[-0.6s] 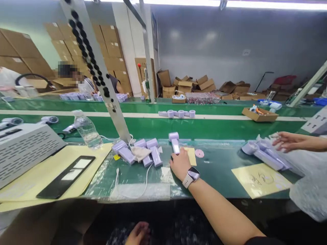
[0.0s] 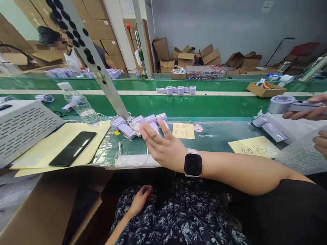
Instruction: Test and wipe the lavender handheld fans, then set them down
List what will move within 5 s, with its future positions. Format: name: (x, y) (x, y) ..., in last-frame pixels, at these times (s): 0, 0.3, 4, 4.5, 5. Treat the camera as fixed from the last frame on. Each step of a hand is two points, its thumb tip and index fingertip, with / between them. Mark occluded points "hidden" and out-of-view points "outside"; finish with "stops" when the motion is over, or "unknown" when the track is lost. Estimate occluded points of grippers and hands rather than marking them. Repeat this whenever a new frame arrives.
lavender handheld fan: (163, 122) (162, 121) (80, 185) (89, 180) (67, 189)
lavender handheld fan: (152, 123) (152, 123) (104, 182) (107, 180) (87, 195)
white charging cable: (134, 163) (134, 163) (134, 163) (137, 172) (132, 170)
left hand: (154, 188)/(152, 188) (153, 189)/(152, 188) outside/(111, 192) (35, 224)/(105, 187) outside/(84, 198)

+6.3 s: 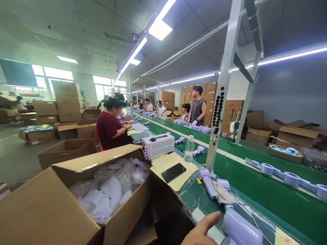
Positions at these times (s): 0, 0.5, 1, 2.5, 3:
lavender handheld fan: hidden hidden outside outside (208, 213)

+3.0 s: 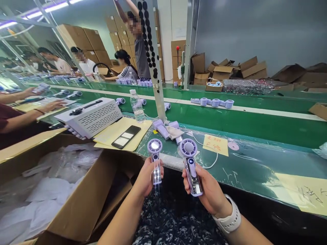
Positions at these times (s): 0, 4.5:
lavender handheld fan: (190, 164) (292, 154)
lavender handheld fan: (155, 159) (302, 166)
left hand: (163, 160)/(159, 162) (111, 143)/(107, 142)
right hand: (194, 164)/(184, 170) (194, 158)/(194, 152)

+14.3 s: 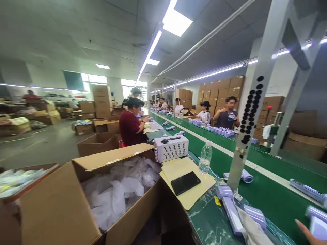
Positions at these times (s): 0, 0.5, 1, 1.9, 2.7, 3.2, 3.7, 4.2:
white wiping cloth: (254, 230) (254, 230) (254, 230) (254, 230) (254, 230) (254, 230) (258, 230) outside

